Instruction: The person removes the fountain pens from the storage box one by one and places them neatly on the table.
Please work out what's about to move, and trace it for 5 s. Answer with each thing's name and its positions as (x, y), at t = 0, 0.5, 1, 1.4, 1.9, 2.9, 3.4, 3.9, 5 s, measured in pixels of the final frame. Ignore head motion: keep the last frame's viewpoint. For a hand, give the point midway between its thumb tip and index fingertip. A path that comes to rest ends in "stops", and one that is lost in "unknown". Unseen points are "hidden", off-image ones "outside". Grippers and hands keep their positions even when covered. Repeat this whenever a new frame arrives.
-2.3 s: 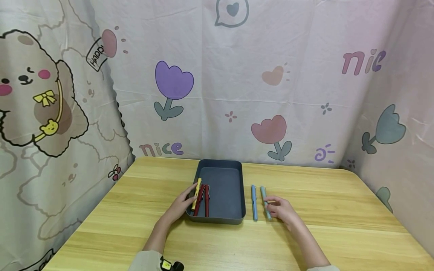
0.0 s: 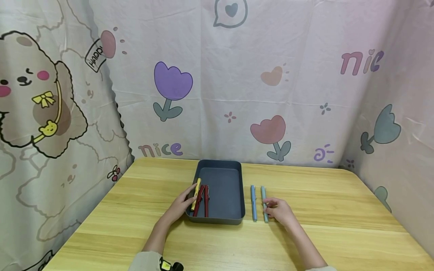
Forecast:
right hand: (261, 209) (261, 209) (261, 209) (261, 207) (259, 205) (223, 202) (206, 206) (198, 208) (200, 209)

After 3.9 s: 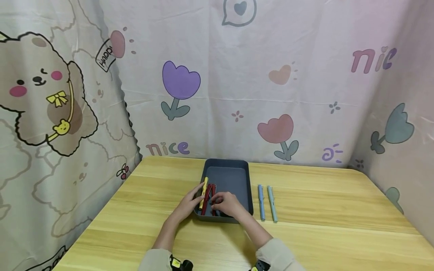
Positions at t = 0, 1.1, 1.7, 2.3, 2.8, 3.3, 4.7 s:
red fountain pen: (214, 199) (215, 199) (216, 198) (221, 198) (223, 199) (224, 201) (244, 194)
right hand: (206, 207) (208, 208) (210, 207) (217, 205) (220, 202) (219, 203) (240, 197)

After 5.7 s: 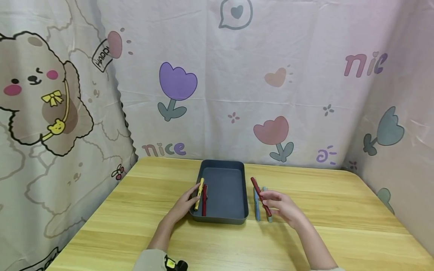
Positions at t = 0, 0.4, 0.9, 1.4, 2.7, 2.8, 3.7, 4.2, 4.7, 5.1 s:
red fountain pen: (261, 197) (270, 198) (277, 199) (280, 201) (279, 204) stops
right hand: (258, 200) (267, 201) (274, 203) (276, 203) (276, 206) (276, 206) (277, 208) stops

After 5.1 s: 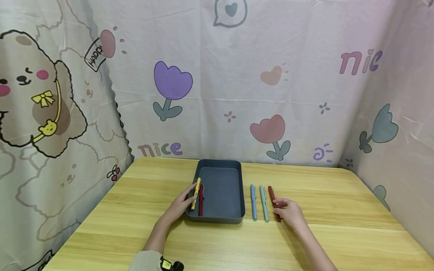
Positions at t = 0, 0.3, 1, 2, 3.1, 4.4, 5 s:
right hand: (271, 209) (271, 209) (271, 210) (272, 209) (263, 200) (201, 198) (194, 206)

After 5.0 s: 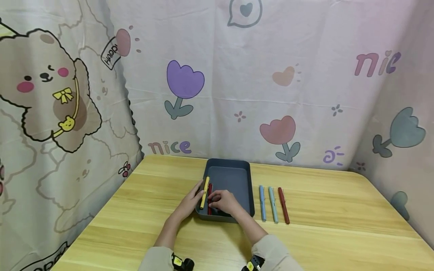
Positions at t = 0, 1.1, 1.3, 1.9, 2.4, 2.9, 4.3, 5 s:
glossy red fountain pen: (210, 199) (214, 195) (214, 195) (216, 195) (217, 196) (221, 194) (250, 192) (269, 194)
right hand: (204, 205) (207, 202) (208, 202) (208, 203) (210, 201) (215, 198) (246, 195) (265, 198)

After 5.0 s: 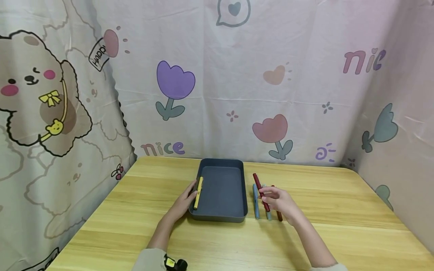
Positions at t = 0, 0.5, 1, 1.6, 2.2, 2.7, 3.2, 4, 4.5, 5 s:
glossy red fountain pen: (262, 193) (274, 194) (283, 195) (290, 196) (290, 199) (288, 202) stops
right hand: (258, 196) (270, 197) (280, 198) (287, 199) (287, 202) (285, 206) stops

